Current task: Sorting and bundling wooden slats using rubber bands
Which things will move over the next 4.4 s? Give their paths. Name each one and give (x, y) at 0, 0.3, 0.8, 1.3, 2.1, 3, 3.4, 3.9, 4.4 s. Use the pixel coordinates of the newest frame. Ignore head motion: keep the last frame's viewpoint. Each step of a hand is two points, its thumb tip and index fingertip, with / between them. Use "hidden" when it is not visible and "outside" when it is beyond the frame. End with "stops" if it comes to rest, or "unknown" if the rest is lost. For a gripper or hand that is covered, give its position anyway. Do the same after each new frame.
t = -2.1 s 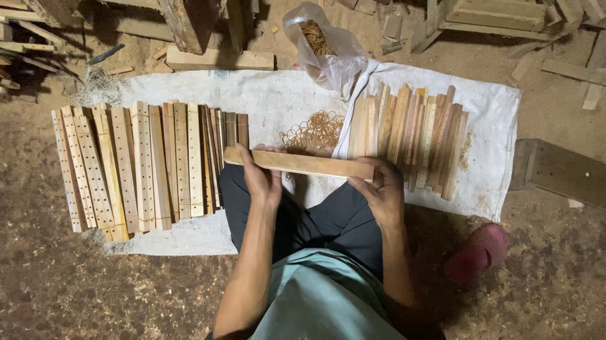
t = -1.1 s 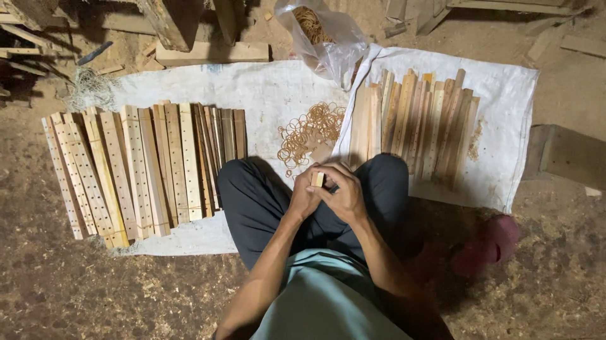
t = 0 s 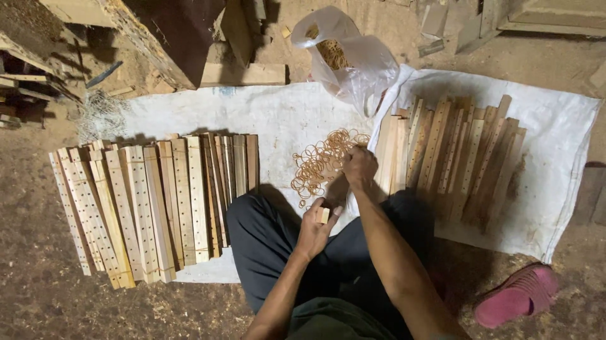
pair of tan wooden slats: (324, 214) (327, 210) (330, 223) (327, 234) (321, 234) (319, 261) (316, 259) (334, 239) (329, 251)
orange rubber band: (348, 158) (351, 170) (349, 206) (364, 219) (359, 240) (344, 283) (342, 273) (345, 276) (370, 246)
left hand: (340, 210)/(335, 209) (341, 209)/(335, 213) (347, 231)/(336, 217) (344, 238)/(339, 225) (349, 237)/(346, 225) (351, 242)/(347, 225) (351, 241)/(347, 228) (349, 240)/(344, 228) (353, 250)/(347, 242)
right hand: (347, 155)/(349, 156) (351, 167)/(350, 162) (350, 209)/(351, 204) (379, 220)/(378, 217) (363, 238)/(364, 235) (348, 287)/(346, 289) (344, 277)/(342, 263) (350, 281)/(351, 281) (373, 243)/(377, 239)

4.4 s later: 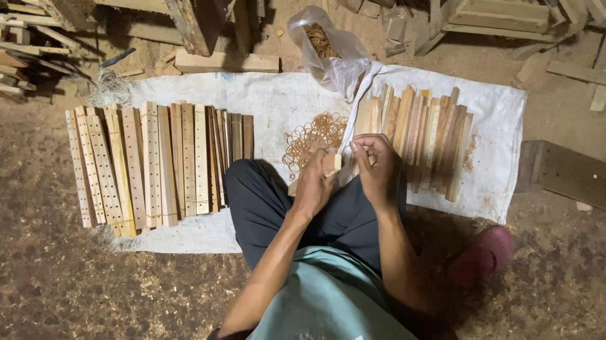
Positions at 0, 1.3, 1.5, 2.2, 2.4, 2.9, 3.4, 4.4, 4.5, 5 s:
pair of tan wooden slats: (317, 174) (314, 175) (312, 175) (316, 179) (330, 173) (331, 174) (332, 174) (324, 178) (325, 175) (320, 183)
orange rubber band: (348, 148) (343, 169) (342, 167) (347, 156) (350, 160) (350, 168) (350, 162) (335, 167) (334, 165) (336, 174)
left hand: (336, 172)/(331, 164) (338, 173)/(332, 165) (336, 173)/(330, 165) (338, 177)/(333, 169) (350, 172)/(342, 159) (351, 172)/(348, 168) (350, 172)/(342, 168) (345, 162)/(332, 156) (340, 165)/(329, 157) (338, 181)/(342, 162)
right hand: (350, 143)/(353, 144) (343, 168)/(347, 172) (346, 161)/(349, 168) (355, 150)/(354, 157) (357, 152)/(355, 160) (357, 155)/(350, 171) (365, 161)/(358, 147) (384, 177)/(373, 164) (359, 167)/(356, 144) (322, 184)/(333, 155)

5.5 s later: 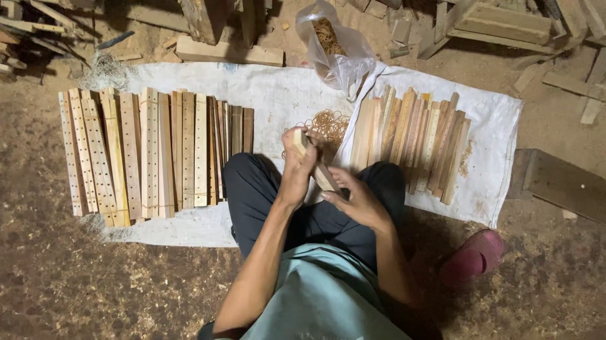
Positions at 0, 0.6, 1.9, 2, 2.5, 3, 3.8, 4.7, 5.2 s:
pair of tan wooden slats: (315, 164) (274, 187) (113, 153) stops
pale drilled wooden slat: (429, 139) (429, 139) (429, 139) (429, 139) (429, 139) (429, 139) (424, 148) (406, 145) (408, 146)
reddish drilled wooden slat: (444, 132) (444, 132) (444, 132) (444, 132) (444, 132) (444, 132) (435, 157) (437, 151) (428, 158)
left hand: (314, 143)/(307, 130) (233, 156)/(232, 150) (118, 198)/(133, 180) (126, 195)/(138, 179) (225, 162)/(233, 156) (355, 164)/(358, 163) (431, 177)/(421, 177) (419, 174)/(417, 174) (419, 177)/(420, 170)
right hand: (320, 197)/(326, 169) (271, 205)/(274, 187) (120, 178)/(128, 163) (134, 177)/(140, 166) (258, 157)/(257, 154) (382, 165)/(384, 161) (420, 184)/(426, 185) (430, 194)/(428, 192) (417, 192)/(436, 189)

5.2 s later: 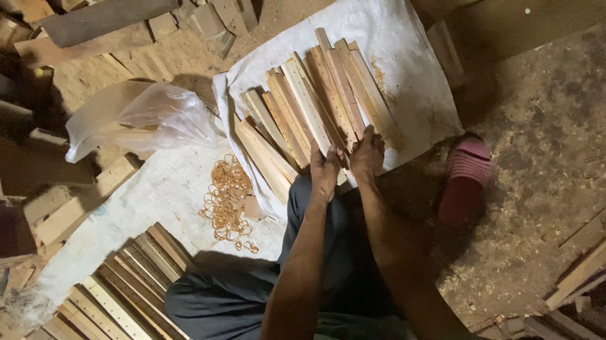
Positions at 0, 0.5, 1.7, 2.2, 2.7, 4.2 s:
pale drilled wooden slat: (309, 109) (307, 123) (196, 197) (198, 200) (187, 206) (234, 222)
reddish drilled wooden slat: (345, 93) (340, 104) (209, 182) (193, 192) (185, 211) (221, 233)
left hand: (331, 149)/(329, 138) (314, 150)/(312, 146) (182, 262)/(183, 242) (186, 261)/(181, 250) (174, 274)/(169, 255) (208, 233)/(211, 236)
right hand: (355, 144)/(370, 126) (354, 160)/(356, 150) (241, 276)/(232, 252) (233, 286)/(222, 262) (220, 298)/(213, 274) (243, 206)/(242, 204)

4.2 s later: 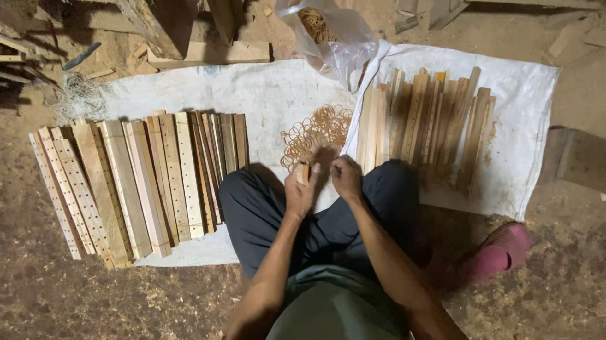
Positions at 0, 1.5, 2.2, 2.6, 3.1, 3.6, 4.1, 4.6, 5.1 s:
pale drilled wooden slat: (305, 174) (310, 172) (333, 199) (315, 193) (325, 197) (333, 211) (305, 199) (342, 195) (336, 199)
reddish drilled wooden slat: (300, 174) (316, 171) (341, 198) (321, 191) (331, 193) (337, 204) (305, 193) (340, 189) (330, 198)
orange rubber band: hidden (335, 163) (340, 204) (340, 208) (349, 214) (349, 211) hidden hidden hidden
left hand: (321, 167)/(317, 170) (336, 169)/(327, 178) (346, 199)/(343, 185) (340, 189)/(330, 177) (353, 204)/(335, 182) (350, 213)/(339, 183) (242, 170)/(245, 171) (292, 188)/(279, 184) (337, 198)/(339, 188)
right hand: (332, 166)/(334, 164) (334, 165)/(333, 158) (337, 217)/(339, 192) (356, 226)/(370, 234) (340, 219)/(344, 182) (345, 226)/(355, 188) (356, 217)/(359, 191) (355, 201)/(368, 178) (325, 212)/(325, 191)

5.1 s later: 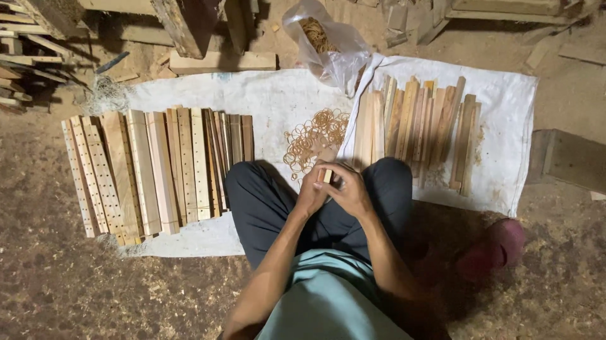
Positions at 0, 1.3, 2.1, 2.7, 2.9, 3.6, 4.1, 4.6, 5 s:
pale drilled wooden slat: (328, 177) (320, 172) (325, 158) (320, 167) (325, 163) (321, 187) (324, 166) (312, 185) (333, 181)
reddish drilled wooden slat: (322, 176) (315, 172) (320, 158) (315, 166) (318, 163) (326, 184) (317, 165) (308, 183) (327, 174)
orange rubber band: hidden (330, 139) (335, 136) (331, 162) (326, 168) (340, 166) (328, 178) (331, 171) hidden
left hand: (329, 180)/(330, 170) (331, 167)/(325, 166) (339, 157)/(332, 152) (344, 167)/(342, 148) (338, 166)/(330, 158) (337, 167)/(306, 136) (332, 176)/(326, 164) (339, 183)/(329, 168) (336, 194)/(329, 167)
right hand: (317, 182)/(316, 163) (328, 141)/(329, 139) (337, 136)/(335, 135) (336, 163)/(336, 169) (329, 179)/(334, 183) (380, 161)/(374, 177) (319, 188)/(331, 147) (326, 187)/(330, 158) (345, 162)/(347, 148)

